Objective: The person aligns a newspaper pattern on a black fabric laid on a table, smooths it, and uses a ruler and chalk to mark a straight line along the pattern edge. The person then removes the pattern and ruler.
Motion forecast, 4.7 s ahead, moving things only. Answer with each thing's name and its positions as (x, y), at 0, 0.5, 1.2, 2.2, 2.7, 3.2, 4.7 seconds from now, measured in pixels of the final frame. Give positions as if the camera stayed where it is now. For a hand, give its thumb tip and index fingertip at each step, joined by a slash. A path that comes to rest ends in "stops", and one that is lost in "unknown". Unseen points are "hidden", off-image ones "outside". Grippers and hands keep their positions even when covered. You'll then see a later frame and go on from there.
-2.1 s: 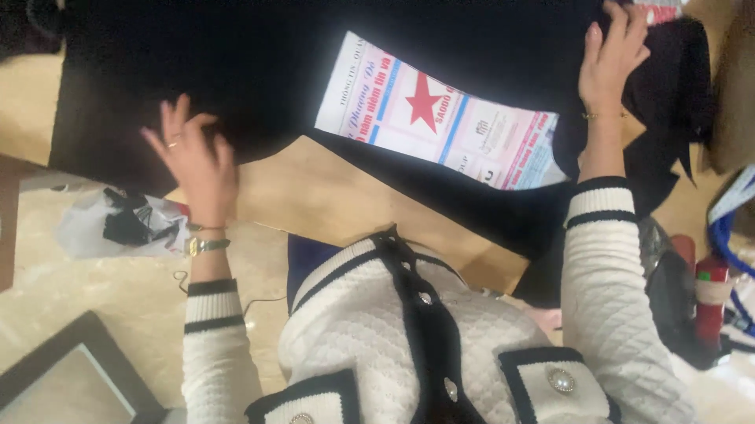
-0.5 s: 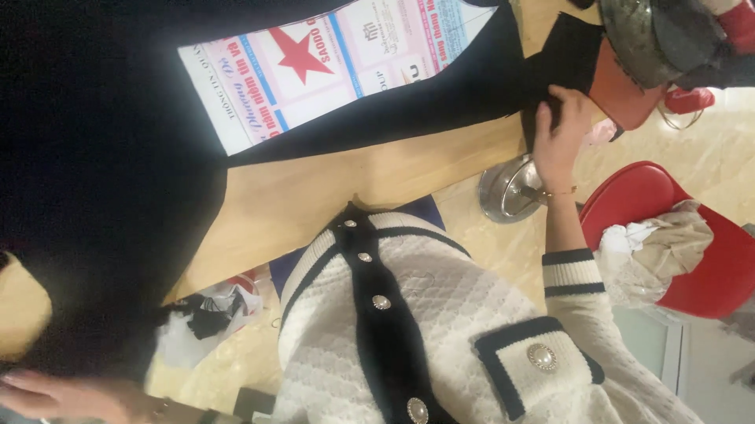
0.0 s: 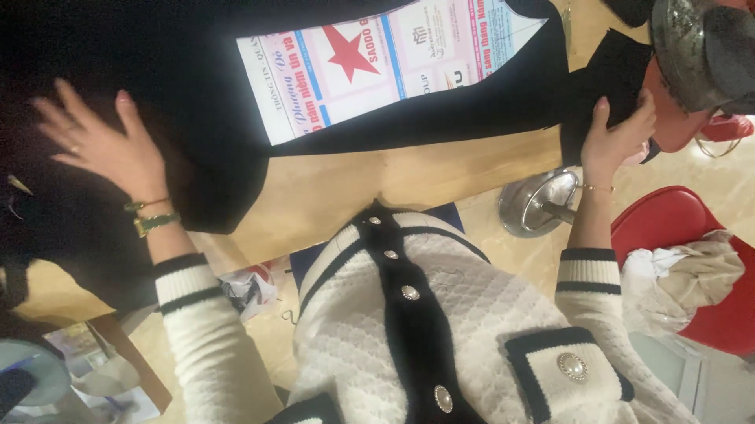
large black fabric: (224, 82) (224, 74) (237, 70) (222, 118) (219, 118) (224, 124) (236, 81)
left hand: (120, 90)/(56, 84) (132, 66)/(67, 55) (178, 82)/(137, 62) (251, 161)/(249, 163) (249, 166)/(248, 163) (307, 197)/(290, 173) (267, 176)/(244, 160)
right hand: (607, 100)/(642, 90) (626, 111)/(643, 91) (536, 123)/(508, 103) (365, 167)/(364, 155) (338, 149)/(338, 150) (300, 75)/(291, 60) (553, 80)/(549, 54)

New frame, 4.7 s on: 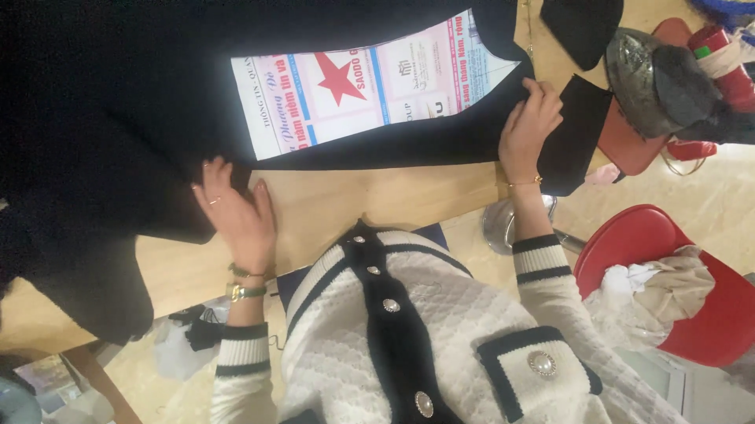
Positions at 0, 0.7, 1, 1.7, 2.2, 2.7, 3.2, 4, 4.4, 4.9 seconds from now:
large black fabric: (230, 88) (230, 108) (225, 105) (218, 114) (227, 94) stops
left hand: (253, 181)/(231, 164) (225, 173)/(210, 156) (195, 164)/(182, 151) (229, 183)/(229, 165) (278, 165)/(267, 136) (283, 162)/(269, 133) (252, 158)/(252, 130) (389, 161)/(377, 122) stops
right hand: (527, 106)/(524, 82) (501, 94)/(506, 72) (407, 116)/(411, 87) (402, 118)/(404, 88) (500, 100)/(508, 71) (466, 116)/(470, 86) (454, 122)/(455, 93) stops

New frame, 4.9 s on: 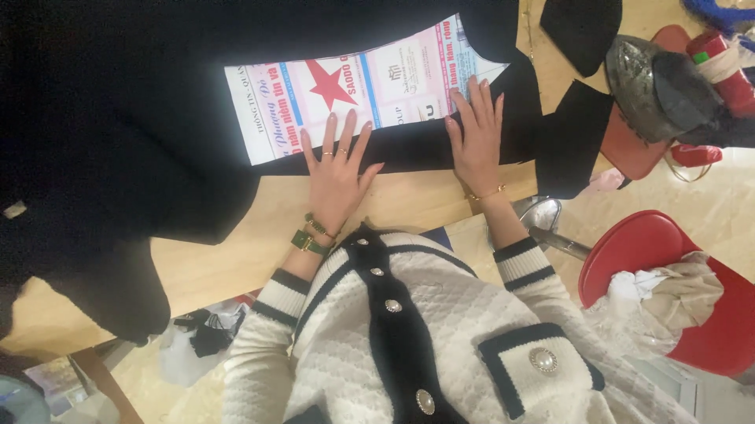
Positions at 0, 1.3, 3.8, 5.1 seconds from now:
right hand: (444, 119)/(446, 91) outside unknown

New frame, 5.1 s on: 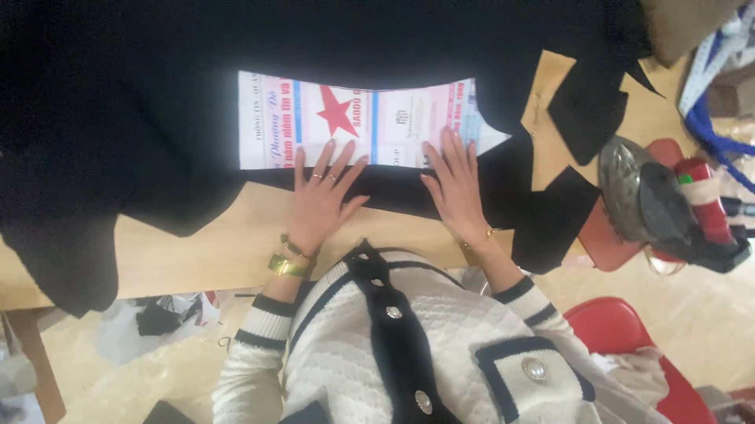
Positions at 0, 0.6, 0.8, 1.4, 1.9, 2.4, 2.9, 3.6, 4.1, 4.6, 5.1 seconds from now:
left hand: (371, 194)/(368, 157) (383, 203)/(377, 162) stops
right hand: (422, 172)/(422, 143) (423, 174)/(422, 142) (422, 175)/(423, 143) (420, 173)/(419, 142) (420, 175)/(420, 142) (417, 179)/(416, 148) (418, 179)/(416, 151) (421, 178)/(419, 150) (422, 177)/(419, 150) (460, 171)/(464, 141) (462, 170)/(468, 140)

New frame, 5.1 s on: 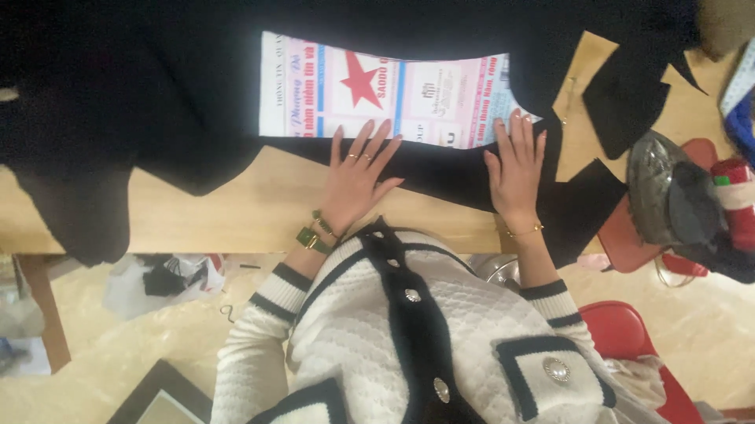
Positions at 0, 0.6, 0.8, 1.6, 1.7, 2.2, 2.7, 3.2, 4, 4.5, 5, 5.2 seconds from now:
left hand: (406, 178)/(404, 136) (404, 179)/(404, 136) (404, 180)/(404, 137) (405, 179)/(404, 138) (404, 178)/(404, 138) (396, 170)/(389, 134) (396, 172)/(388, 134) (396, 167)/(386, 129) (232, 118)/(244, 99) (211, 64)/(219, 43) (227, 97)/(208, 56) (202, 93)/(174, 53)
right hand: (486, 153)/(495, 122) (486, 154)/(495, 120) (485, 153)/(494, 120) (472, 159)/(474, 131) (472, 160)/(474, 131) (470, 161)/(473, 132) (469, 162)/(473, 132) (468, 161)/(471, 130) (465, 157)/(472, 127) stops

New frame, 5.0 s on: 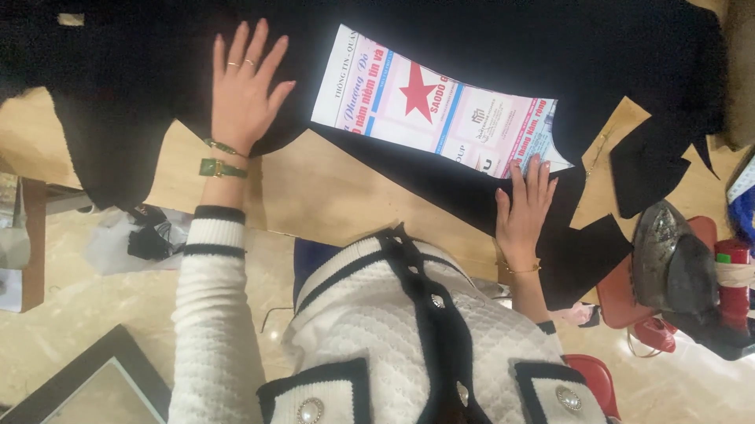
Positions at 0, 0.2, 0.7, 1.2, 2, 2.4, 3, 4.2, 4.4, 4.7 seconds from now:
large black fabric: (319, 53) (316, 51) (330, 34) stops
brown wooden block: outside outside outside outside outside outside outside hidden hidden (463, 86)
left hand: (295, 78)/(287, 37) (274, 69)/(257, 25) (419, 171)/(420, 129) (419, 172)/(420, 135) (419, 173)/(420, 136) (417, 172)/(416, 137) (422, 168)/(427, 131) (420, 170)/(420, 132) stops
right hand: (499, 187)/(513, 161) (498, 186)/(514, 159) (499, 190)/(511, 164) (501, 190)/(511, 163) (502, 190)/(512, 163) (504, 191)/(517, 164) outside unknown

